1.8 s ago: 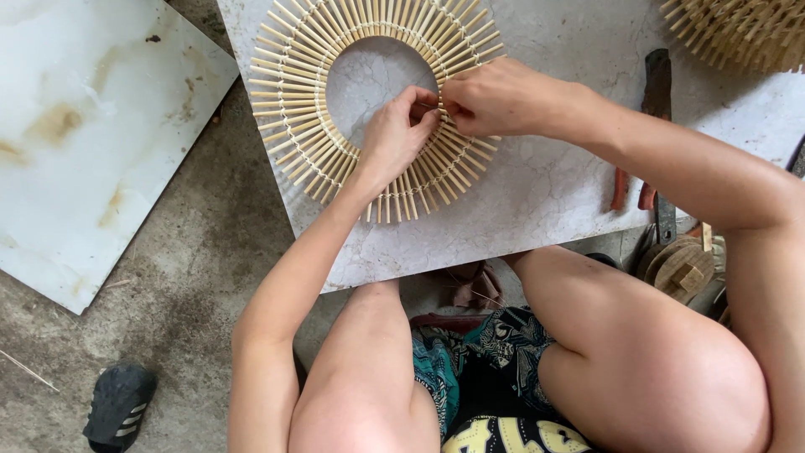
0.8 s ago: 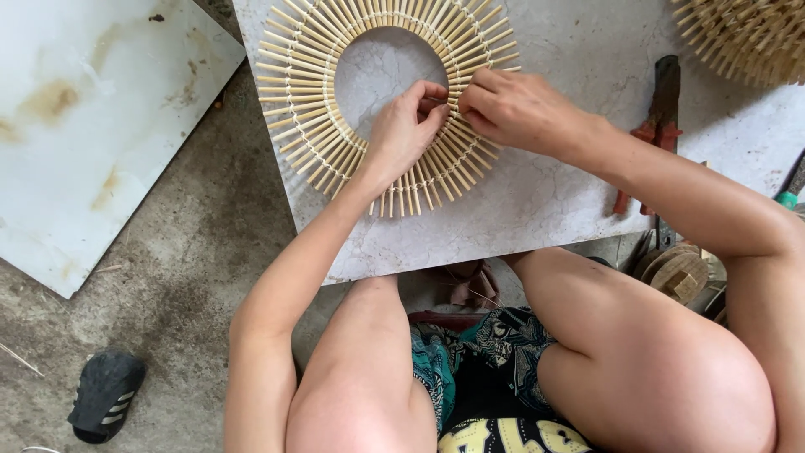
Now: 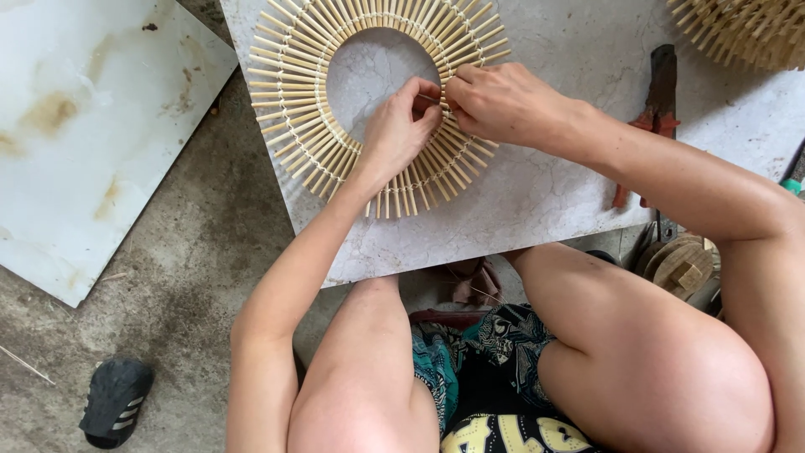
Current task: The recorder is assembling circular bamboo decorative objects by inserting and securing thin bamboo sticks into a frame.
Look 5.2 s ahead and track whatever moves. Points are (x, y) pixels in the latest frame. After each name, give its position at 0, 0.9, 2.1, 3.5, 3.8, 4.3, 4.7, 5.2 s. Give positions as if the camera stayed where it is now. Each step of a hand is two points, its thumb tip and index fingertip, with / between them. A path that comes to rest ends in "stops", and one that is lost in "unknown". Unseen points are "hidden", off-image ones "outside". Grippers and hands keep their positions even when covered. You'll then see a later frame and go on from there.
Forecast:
circular bamboo stick ring: (384, 86) (383, 86) (381, 86) (371, 91) (384, 102) (378, 98) (416, 113) (397, 84)
left hand: (438, 108)/(437, 97) (438, 109)/(437, 92) (437, 108)/(437, 89) (307, 100)/(328, 75) (326, 106)/(346, 82) (345, 105)/(360, 65) (410, 125)/(413, 63) (419, 157)/(418, 131)
right hand: (459, 107)/(466, 98) (461, 109)/(467, 99) (455, 104)/(461, 96) (360, 101)/(359, 79) (342, 108)/(341, 95) (351, 111)/(357, 103) (496, 91)/(484, 80) (521, 78)/(515, 40)

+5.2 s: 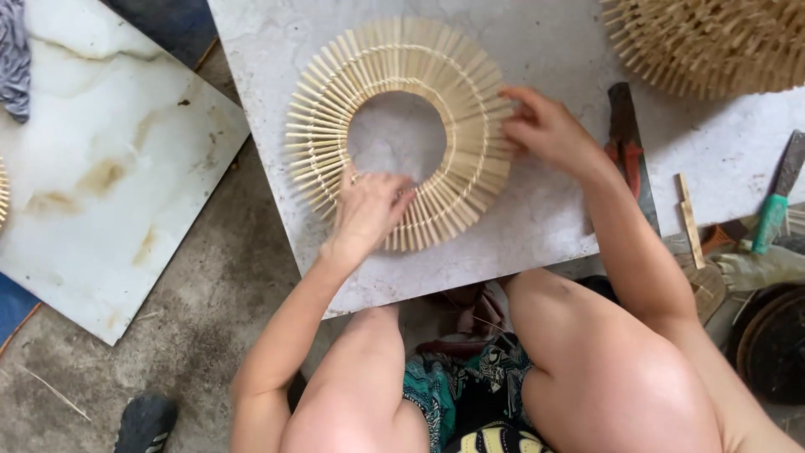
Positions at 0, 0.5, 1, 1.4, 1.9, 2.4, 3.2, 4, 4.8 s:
circular bamboo stick ring: (398, 136) (423, 177) (432, 177) (441, 181) (444, 183) stops
left hand: (419, 195)/(417, 173) (417, 146)/(409, 95) (425, 136)/(415, 99) (428, 144)/(414, 104) (427, 146)/(405, 101) (429, 149)/(418, 95) (440, 151)/(430, 106) (429, 151)/(414, 102) (421, 151)/(409, 109)
right hand: (504, 122)/(498, 91) (431, 76)/(428, 57) (427, 67)/(420, 60) (416, 76)/(412, 70) (407, 82)/(402, 75) (449, 69)/(445, 55) (443, 80)/(441, 73) (419, 83)/(421, 74) (410, 82)/(408, 72)

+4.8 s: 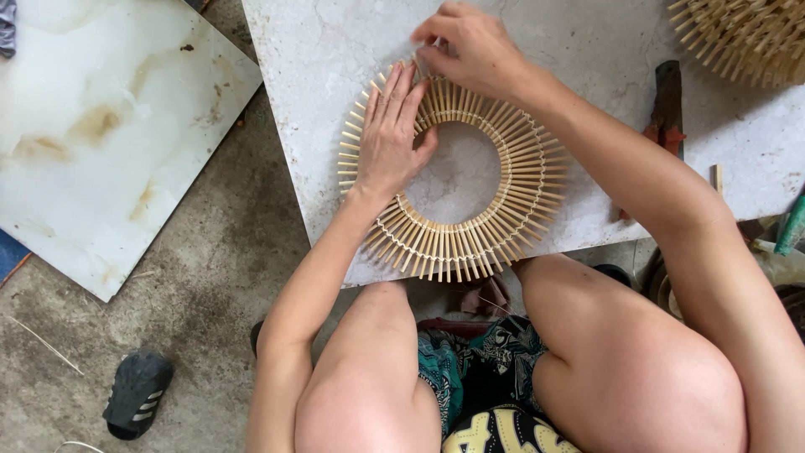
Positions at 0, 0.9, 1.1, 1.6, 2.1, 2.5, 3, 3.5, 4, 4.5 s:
left hand: (431, 129)/(421, 81) (451, 131)/(447, 68) (459, 128)/(454, 69) (453, 127)/(447, 71) (444, 139)/(427, 84) (444, 147)/(428, 81) (452, 137)/(446, 75) (460, 141)/(465, 77) (443, 129)/(430, 70) (457, 125)/(447, 63)
right hand: (425, 49)/(422, 37) (483, 52)/(483, 37) (478, 56)/(477, 39) (473, 53)/(468, 46) (431, 69)/(427, 57) (451, 67)/(447, 53) (469, 64)/(465, 53) (493, 78)/(493, 58) (461, 56)/(454, 42) (456, 53)/(453, 41)

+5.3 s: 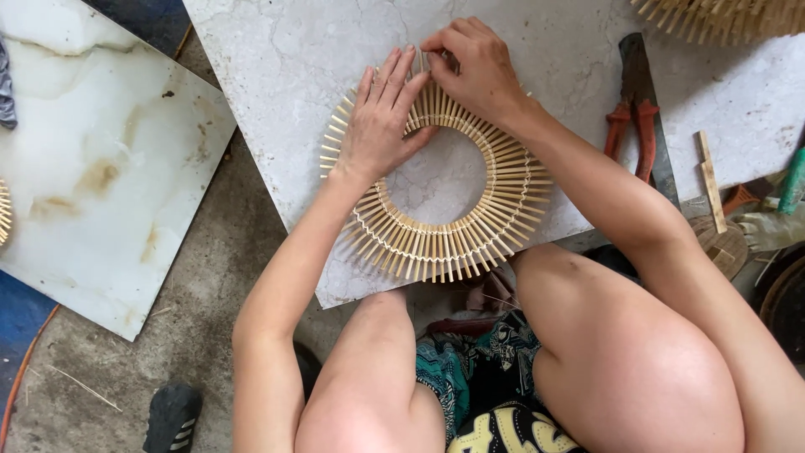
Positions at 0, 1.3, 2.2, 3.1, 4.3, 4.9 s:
circular bamboo stick ring: (436, 170) (440, 180) (441, 179) (443, 179) (442, 184) (443, 188)
left hand: (432, 129)/(423, 71) (425, 145)/(398, 85) (439, 145)/(419, 75) (440, 144)/(425, 81) (432, 145)/(404, 89) (427, 145)/(409, 98)
right hand: (432, 56)/(429, 47) (425, 64)/(417, 57) (441, 61)/(441, 58) (435, 64)/(434, 71) (429, 69)/(425, 65) (414, 79)/(418, 72)

